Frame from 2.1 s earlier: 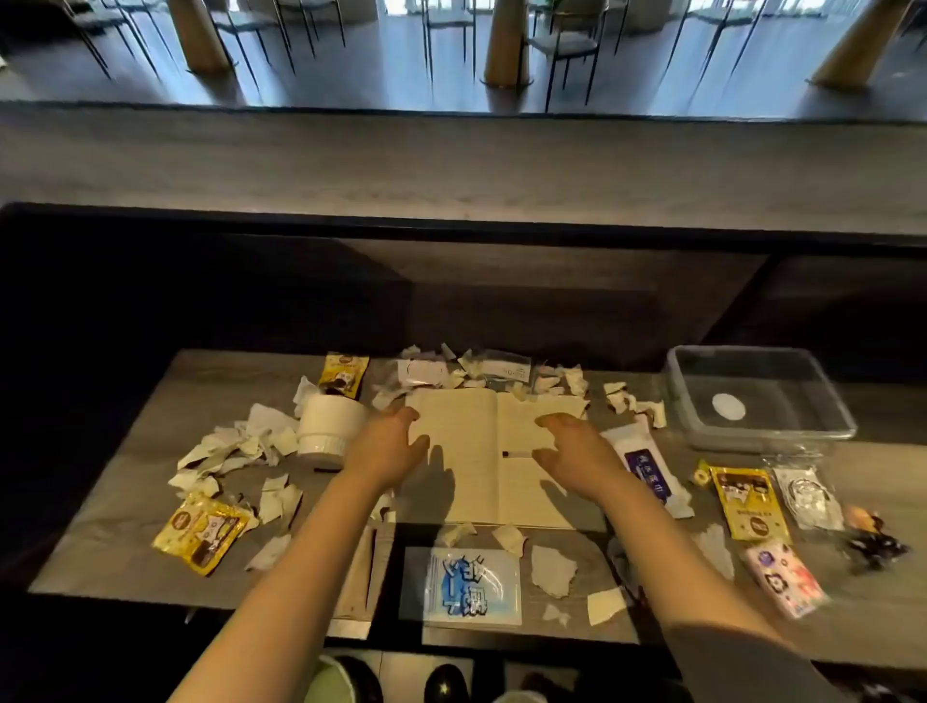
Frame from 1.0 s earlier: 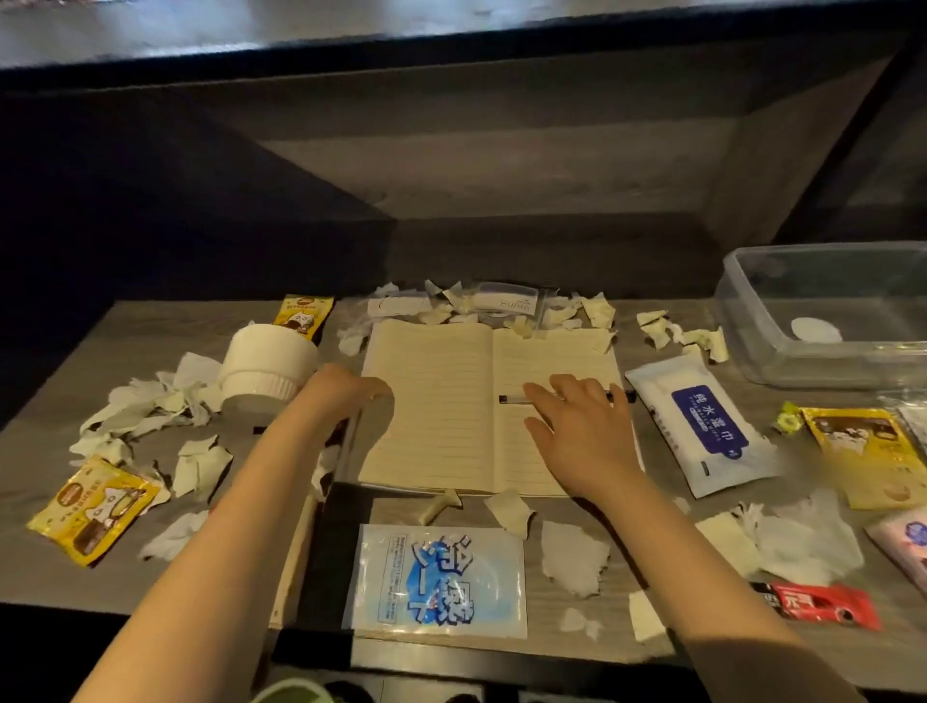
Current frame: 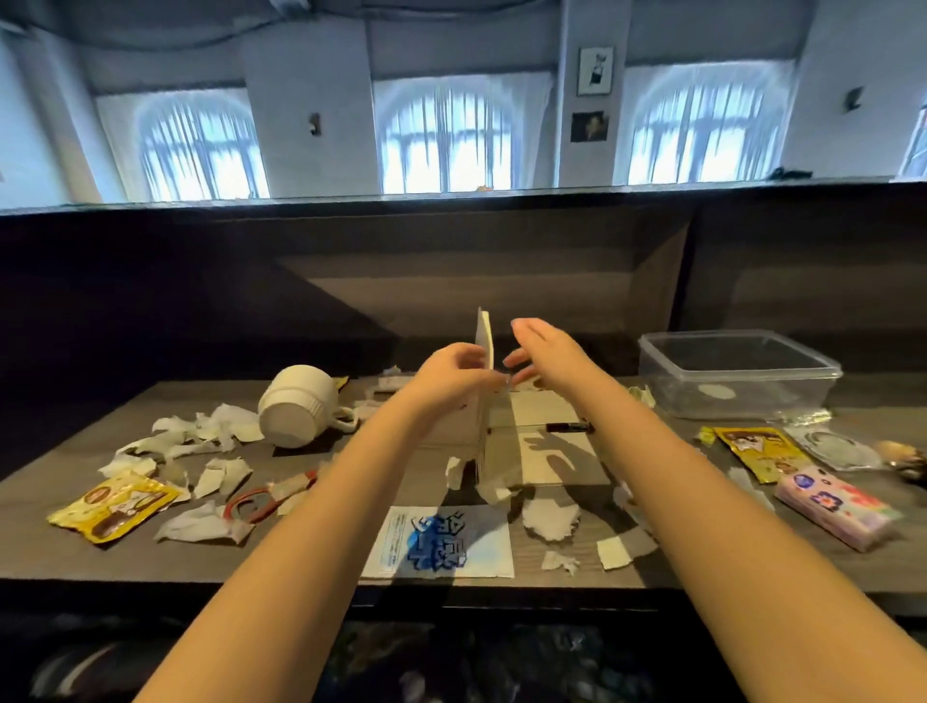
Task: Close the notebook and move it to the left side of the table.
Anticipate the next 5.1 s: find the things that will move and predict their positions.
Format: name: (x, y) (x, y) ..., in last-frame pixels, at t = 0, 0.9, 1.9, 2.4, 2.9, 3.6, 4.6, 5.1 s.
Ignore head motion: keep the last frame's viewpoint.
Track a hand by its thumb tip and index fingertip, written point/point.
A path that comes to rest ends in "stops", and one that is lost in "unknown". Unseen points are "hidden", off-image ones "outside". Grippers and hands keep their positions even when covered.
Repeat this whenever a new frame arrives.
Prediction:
pastel patterned notebook: (492, 413) (495, 414) (514, 424) (516, 437) (526, 420) (395, 409) outside outside
yellow snack packet: (116, 506) (116, 506) (116, 506) (116, 506) (116, 506) (116, 506) (116, 506) (138, 504)
left hand: (506, 375)/(493, 351) (505, 425)/(479, 378) (502, 420)/(493, 375) (472, 428)/(443, 442) (519, 397)/(490, 402) (359, 426)/(346, 415) outside outside
right hand: (514, 324)/(508, 327) (489, 373)/(483, 335) (546, 344)/(534, 350) (554, 442)/(560, 441) (558, 433)/(566, 428) (439, 429)/(477, 391) (104, 462)/(109, 432) (113, 477)/(128, 460)

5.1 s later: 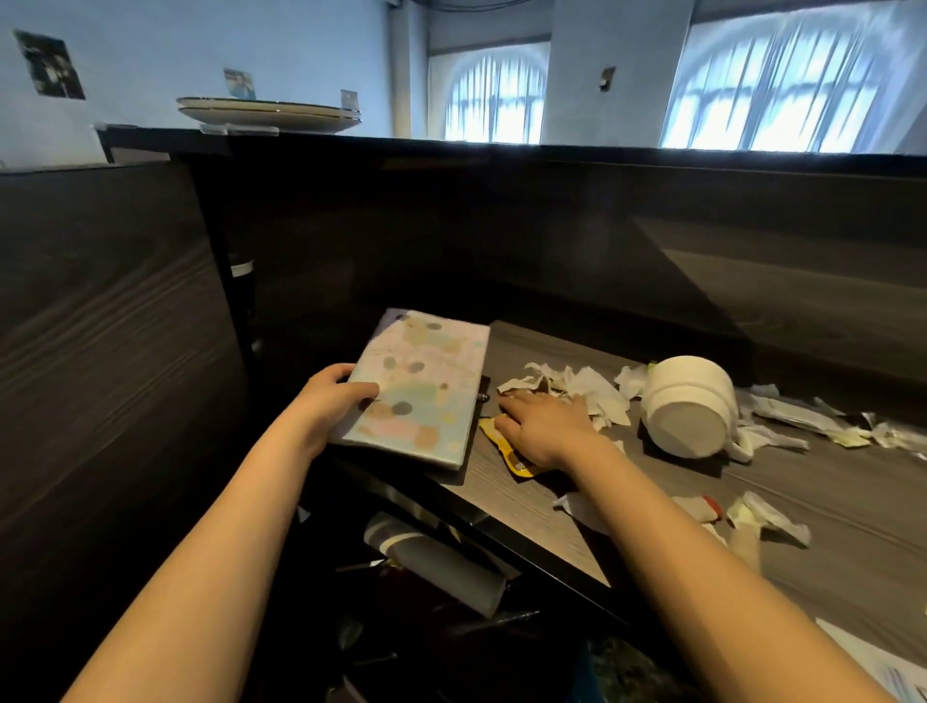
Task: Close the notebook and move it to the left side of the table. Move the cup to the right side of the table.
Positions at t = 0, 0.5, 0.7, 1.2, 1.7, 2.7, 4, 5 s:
pastel patterned notebook: (416, 386) (442, 403) (449, 401) (437, 392) (466, 393) stops
white cup: (690, 407) (690, 407) (690, 407) (690, 407) (681, 405) (821, 408) hidden hidden
yellow snack packet: (507, 446) (547, 455) (546, 456) (548, 455) (575, 453) stops
left hand: (381, 389)/(369, 376) (411, 387)/(393, 378) (463, 389)/(436, 370) (486, 422)/(478, 382) (616, 356)/(609, 363) (837, 398)/(787, 366) unknown
right hand: (497, 414)/(497, 396) (542, 418)/(547, 407) (543, 418)/(546, 407) (542, 418)/(545, 409) (703, 359)/(698, 343) (921, 432)/(913, 386) unknown

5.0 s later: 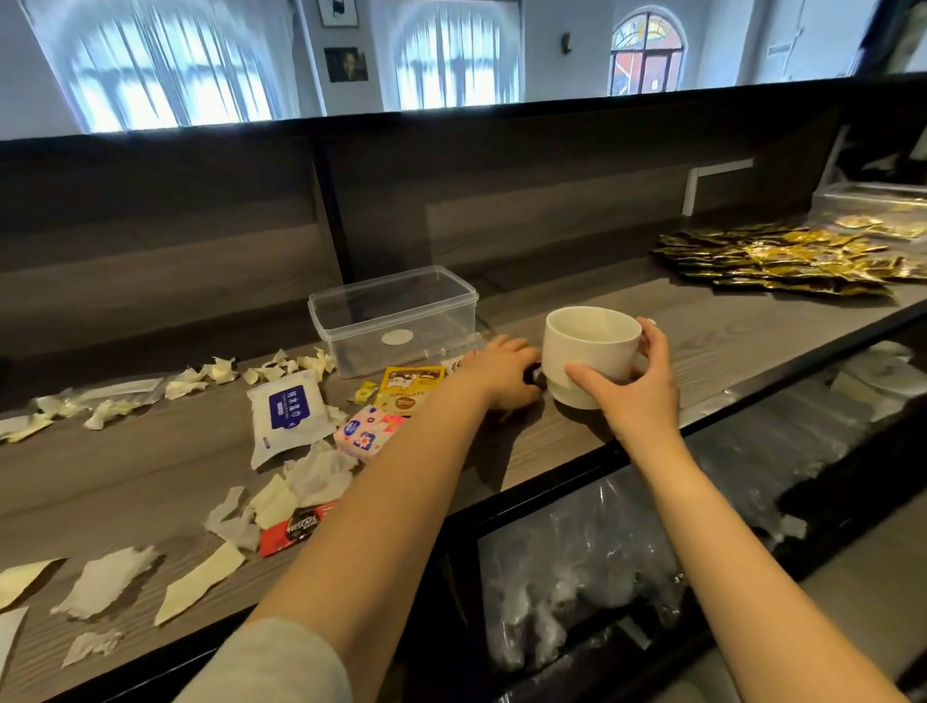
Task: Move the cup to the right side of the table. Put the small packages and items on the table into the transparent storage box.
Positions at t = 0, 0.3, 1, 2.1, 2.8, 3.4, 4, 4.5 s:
white cup: (591, 355) (567, 347) (446, 356) (420, 359) stops
pink tissue pack: (368, 432) (368, 432) (368, 432) (368, 432) (368, 432) (182, 497) (294, 431) (323, 313)
red coffee stick sachet: (294, 528) (294, 528) (294, 528) (294, 528) (294, 528) (294, 528) (326, 531) (214, 341)
small figurine in dark suit: (532, 374) (493, 381) (378, 402) (358, 402) stops
left hand: (540, 391)/(542, 347) (505, 395)/(495, 368) (384, 418)/(372, 390) (206, 479)/(207, 457) (53, 608)/(37, 542) (61, 580)/(62, 529) (315, 532)/(313, 509) (227, 350)/(236, 362)
right hand: (569, 364)/(635, 312) (550, 356)/(607, 304) (426, 372)/(473, 318) (286, 464)/(294, 429) (125, 542)/(150, 503) (241, 452)/(282, 420) (298, 394)/(354, 352) (342, 297)/(361, 256)

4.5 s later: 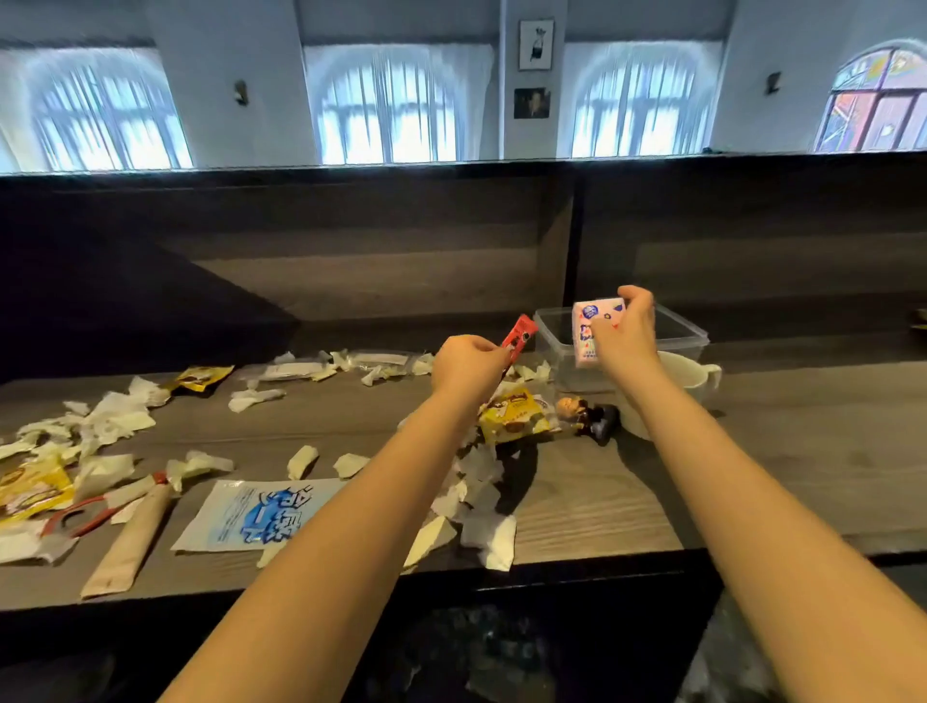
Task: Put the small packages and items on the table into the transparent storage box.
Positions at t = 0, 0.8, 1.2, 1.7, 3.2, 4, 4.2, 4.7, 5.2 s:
pink tissue pack: (598, 330) (568, 346) stops
red coffee stick sachet: (517, 338) (504, 316) (537, 281) (595, 337) hidden (605, 363) (605, 363) (605, 363) hidden
white wet wipes pack with blue label: (459, 405) (459, 405) (459, 405) hidden (453, 396) (487, 298) (488, 301) (500, 299) (589, 276)
small figurine in dark suit: (587, 417) (587, 417) (587, 417) (587, 417) (580, 408) (588, 316) (576, 340) (572, 353) (572, 353)
left hand: (511, 347)/(513, 357) (499, 315)/(502, 316) (531, 277)/(529, 280) (564, 331)/(549, 316) (468, 383)/(439, 377) (493, 284)/(470, 279) (494, 287)/(473, 284) (496, 276)/(483, 280) (566, 270)/(563, 273)
right hand: (603, 320)/(624, 286) (568, 327)/(573, 333) (540, 293)/(536, 296) (606, 334)/(608, 334) (558, 412)/(559, 392) (570, 317)/(585, 305) (566, 346)/(572, 338) (570, 313)/(570, 317) (593, 290)/(599, 275)

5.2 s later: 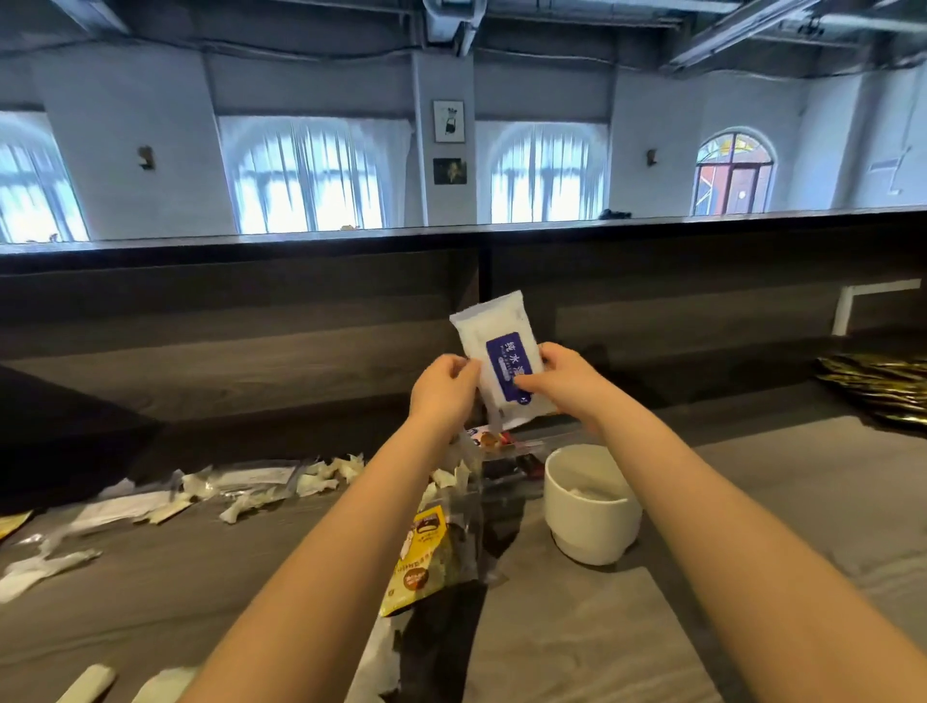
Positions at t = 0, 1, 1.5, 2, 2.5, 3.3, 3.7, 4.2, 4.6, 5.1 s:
white wet wipes pack with blue label: (503, 361) (518, 426) (531, 426) stops
yellow snack packet: (416, 560) (416, 560) (416, 560) (425, 560) (397, 530) (390, 422) (468, 377) (486, 386) (514, 372) (571, 400)
clear zip bag with white contents: (463, 539) (463, 539) (464, 537) (465, 535) (448, 538) (488, 376) (569, 361) (560, 403) hidden hidden
left hand: (474, 358)/(472, 359) (450, 423)/(428, 397) (384, 537)/(368, 517) (427, 569)/(399, 525) (388, 506)/(380, 503) (380, 401)/(372, 393) (454, 359)/(447, 355) (470, 365)/(465, 365) (485, 354)/(487, 357) (494, 425)/(477, 408)
right hand: (508, 377)/(514, 357) (506, 411)/(508, 394) (445, 512)/(460, 466) (462, 532)/(491, 531) (464, 528)/(475, 541) (525, 393)/(534, 362) (587, 371)/(593, 347) (575, 415)/(576, 411) (520, 373)/(519, 377) (588, 396)/(584, 382)

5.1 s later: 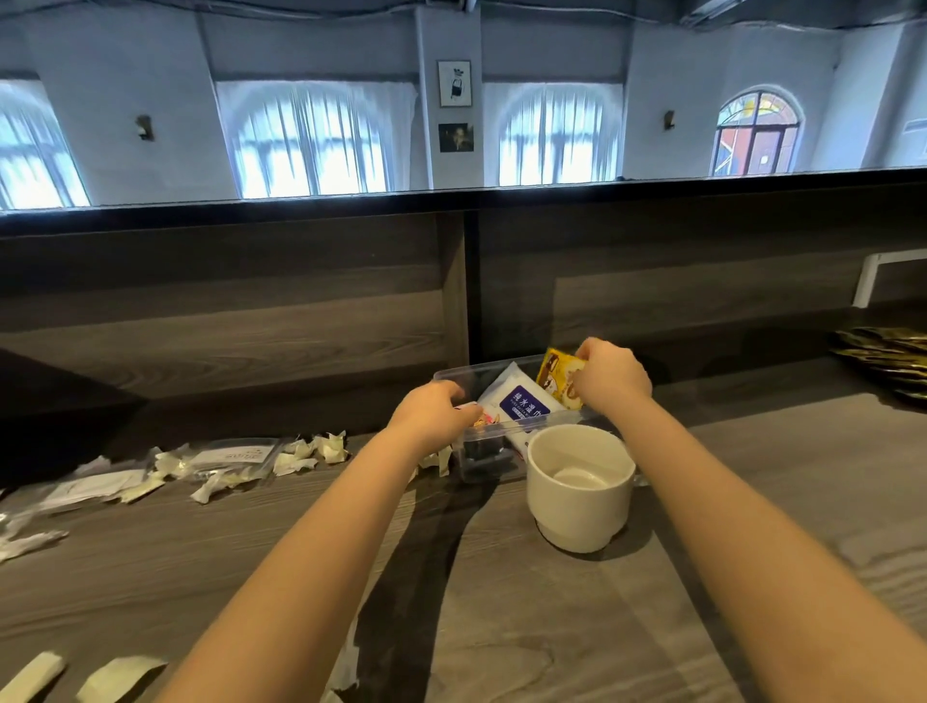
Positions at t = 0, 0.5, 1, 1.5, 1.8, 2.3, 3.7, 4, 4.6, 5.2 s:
yellow snack packet: (562, 377) hidden hidden hidden hidden hidden hidden hidden (575, 402) hidden
small yellow candy: (318, 612) (318, 612) (318, 612) (312, 593) (308, 581) (202, 573) (489, 367) (508, 405) hidden hidden
light blue cooling wipe packet: outside outside outside outside (159, 661) (155, 650) (385, 369) (417, 365) (507, 311) (513, 375)
left hand: (479, 403)/(463, 384) (459, 395)/(444, 370) (255, 499)/(252, 472) outside outside outside (330, 356)/(315, 358) (384, 347)/(372, 349) (466, 341)/(458, 331) (478, 408)/(446, 377)
right hand: (582, 372)/(578, 357) (529, 386)/(528, 366) (356, 477)/(363, 446) (286, 649)/(330, 602) (311, 619)/(322, 595) (174, 602)/(170, 624) (491, 367)/(489, 371) (517, 399)/(520, 405) (520, 315)/(521, 320) (529, 379)/(528, 365)

